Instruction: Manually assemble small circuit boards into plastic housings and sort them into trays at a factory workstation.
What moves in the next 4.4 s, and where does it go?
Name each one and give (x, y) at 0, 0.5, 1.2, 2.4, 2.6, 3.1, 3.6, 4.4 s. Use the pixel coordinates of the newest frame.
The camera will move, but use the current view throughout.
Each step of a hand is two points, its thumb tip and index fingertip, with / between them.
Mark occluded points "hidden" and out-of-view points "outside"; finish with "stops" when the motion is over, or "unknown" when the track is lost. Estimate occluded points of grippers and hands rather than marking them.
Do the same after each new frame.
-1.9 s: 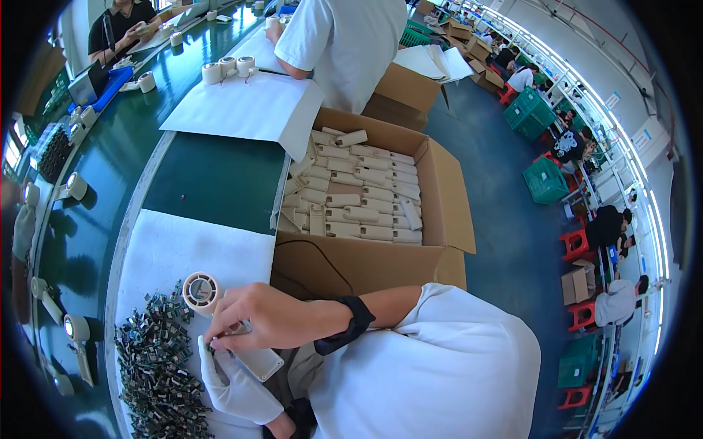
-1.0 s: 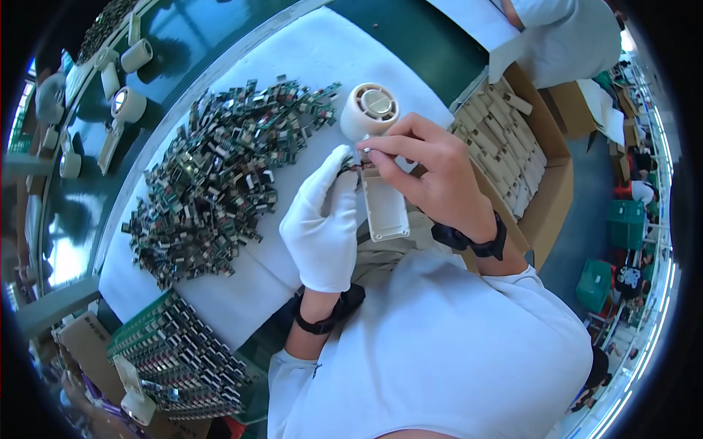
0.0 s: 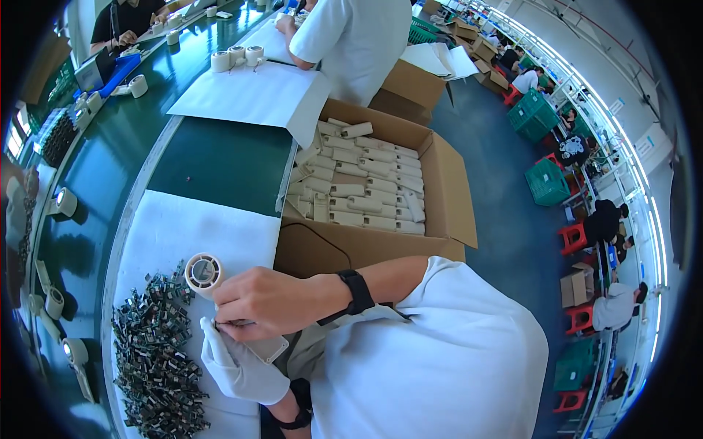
cream handheld fan housing: (231, 304) (237, 291) (62, 313) stops
cream handheld fan housing: hidden hidden hidden (54, 238) (47, 241) (191, 275) (213, 279) (217, 282)
small green circuit board: hidden hidden hidden hidden hidden hidden (211, 340) (238, 337)
left hand: (224, 336)/(202, 323) (222, 352)/(196, 349) (231, 345)/(201, 332) (241, 356)/(211, 338) (243, 356)/(210, 338) (237, 359)/(216, 341) (210, 352)/(194, 338) (230, 339)/(219, 323)
right hand: (230, 330)/(230, 322) (235, 283)/(190, 268) (54, 284)/(46, 274) (56, 242)/(51, 223) (56, 248)/(50, 228) (201, 249)/(174, 257) (229, 274)/(197, 269) (210, 310)/(207, 302)

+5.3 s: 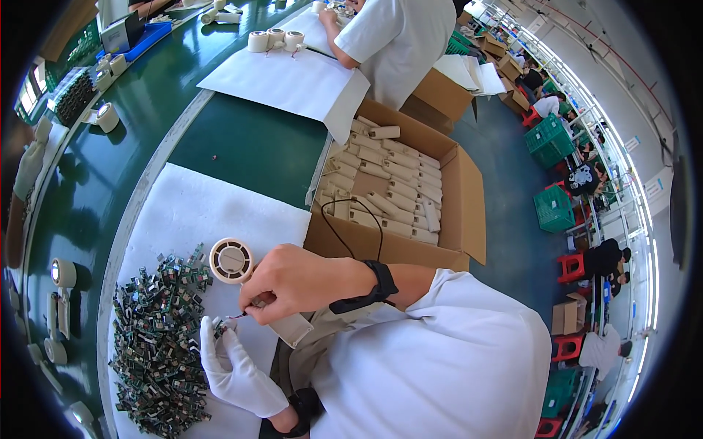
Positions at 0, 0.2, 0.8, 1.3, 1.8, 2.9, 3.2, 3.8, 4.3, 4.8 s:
cream handheld fan housing: (255, 291) (255, 291) (259, 292) (255, 288) (249, 304) (257, 301) (263, 301) (260, 346) (269, 314) (246, 322)
small green circuit board: (220, 327) (221, 327) (238, 317) (264, 332) (245, 317) (249, 319) (256, 320) hidden hidden (248, 306)
left hand: (228, 334)/(205, 320) (230, 333)/(207, 320) (243, 326)/(221, 311) (266, 336)/(249, 326) (257, 327)/(230, 312) (261, 331)/(243, 320) (260, 333)/(244, 316) (252, 293)/(247, 276) (256, 282)/(248, 271) (256, 321)/(241, 303)
right hand: (258, 315)/(256, 311) (259, 316)/(255, 313) (260, 318)/(255, 312) (258, 305)/(250, 300) (262, 308)/(252, 306) (260, 317)/(253, 315) (270, 320)/(266, 317) (276, 309)/(266, 300) (258, 271)/(248, 251) (261, 303)/(255, 299)

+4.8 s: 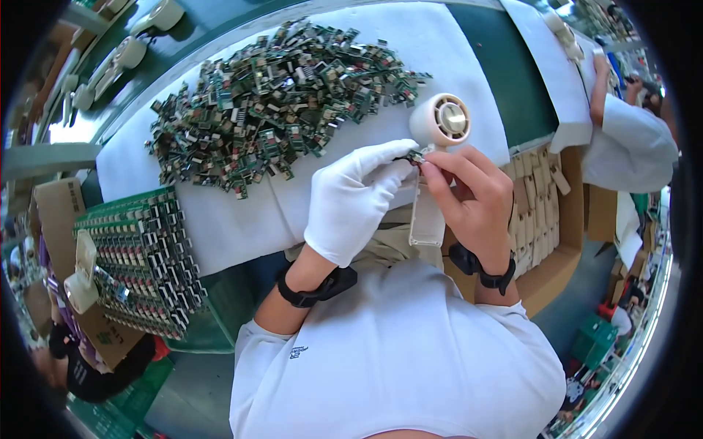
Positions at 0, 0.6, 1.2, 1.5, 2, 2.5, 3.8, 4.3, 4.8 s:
cream handheld fan housing: (434, 165) (437, 164) (427, 154) (431, 146) outside (140, 38) stops
cream handheld fan housing: hidden hidden hidden hidden hidden hidden (473, 133) (451, 141) (452, 140)
small green circuit board: hidden hidden hidden hidden hidden hidden (395, 186) (437, 216) (436, 209)
left hand: (404, 174)/(408, 149) (409, 182)/(417, 153) (404, 186)/(413, 151) (302, 155)/(277, 130) (304, 151)/(295, 129) (340, 175)/(332, 151) (383, 201)/(398, 175) (433, 223)/(443, 202) (436, 218)/(445, 198)
right hand: (430, 167)/(430, 159) (430, 175)/(430, 167) (433, 174)/(435, 155) (457, 121)/(448, 65) outside (233, 29)/(234, 29) (477, 185)/(474, 189) (437, 173)/(435, 154) (436, 153)/(438, 137)

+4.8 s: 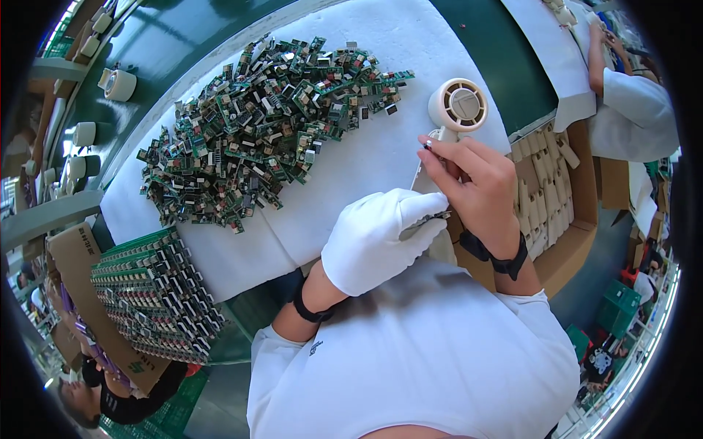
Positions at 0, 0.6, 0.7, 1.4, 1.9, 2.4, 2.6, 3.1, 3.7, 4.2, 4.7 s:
cream handheld fan housing: (445, 140) (441, 151) (441, 154) (446, 153) (446, 154) (447, 154) (445, 153) (446, 152) (445, 153) stops
small green circuit board: (433, 217) (404, 146) (406, 147) (415, 157) (421, 164) (426, 163) (429, 162) (423, 155) (423, 153) (428, 157) (429, 159)
left hand: (434, 225)/(442, 205) (400, 164)/(394, 133) (401, 165)/(397, 134) unknown
right hand: (429, 157)/(428, 139) (434, 163)/(429, 150) (433, 168)/(429, 156) (440, 175)/(439, 166) (439, 178)/(440, 170) (439, 177)/(440, 168) (437, 175)/(437, 165) (451, 160)/(454, 143) (446, 153)/(444, 142) (443, 162)/(440, 152) (446, 164)/(441, 153)

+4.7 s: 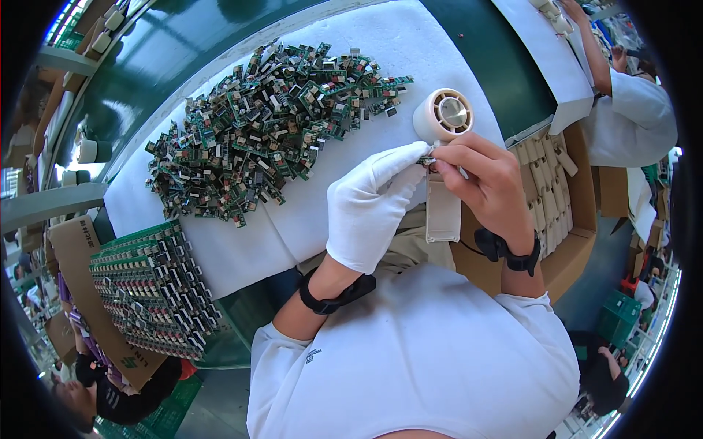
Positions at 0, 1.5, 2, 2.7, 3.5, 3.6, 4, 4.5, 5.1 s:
cream handheld fan housing: (443, 159) (436, 165) (430, 157) outside (147, 49) stops
cream handheld fan housing: hidden hidden hidden outside (449, 109) (458, 134) (455, 151) (451, 146) (447, 155)
small green circuit board: (426, 160) hidden (391, 170) (238, 67) (167, 33) stops
small green circuit board: hidden hidden hidden hidden (306, 175) (318, 176) (440, 228) (439, 227) (402, 158)
left hand: (415, 174)/(417, 146) (412, 193)/(424, 157) (408, 184)/(413, 150) (316, 158)/(310, 139) (315, 184)/(302, 158) (323, 183)/(313, 157) (421, 232)/(452, 209) (421, 238)/(450, 212) (396, 169)/(393, 134)
right hand: (443, 164)/(437, 154) (437, 175)/(432, 164) (444, 157)/(445, 128) outside (494, 97)/(463, 56) (495, 114)/(466, 78) (464, 181)/(441, 158) (438, 166)/(435, 151) (433, 170)/(429, 158)

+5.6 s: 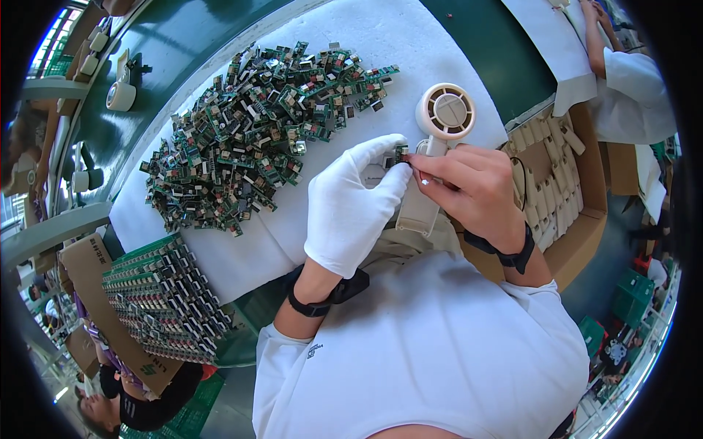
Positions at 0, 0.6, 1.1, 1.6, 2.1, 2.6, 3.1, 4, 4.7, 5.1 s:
small green circuit board: (400, 154) (403, 158) (395, 152) (397, 151) (405, 155) (413, 159) (425, 156) (415, 150) (419, 157) (426, 160)
left hand: (399, 169)/(392, 141) (403, 164)/(396, 140) (399, 166)/(386, 135) (401, 165)/(390, 134) (397, 173)/(400, 140) (404, 175)/(409, 145) (413, 174)/(418, 146) (409, 167)/(404, 135) (408, 170)/(412, 143) (410, 175)/(417, 148)
right hand: (423, 174)/(414, 162) (424, 171)/(418, 159) (424, 169)/(413, 156) (422, 169)/(417, 157) (425, 167)/(422, 157) (430, 167)/(428, 159) (428, 171)/(429, 162) (446, 155)/(438, 143) (438, 163)/(430, 150) (443, 162)/(439, 153)

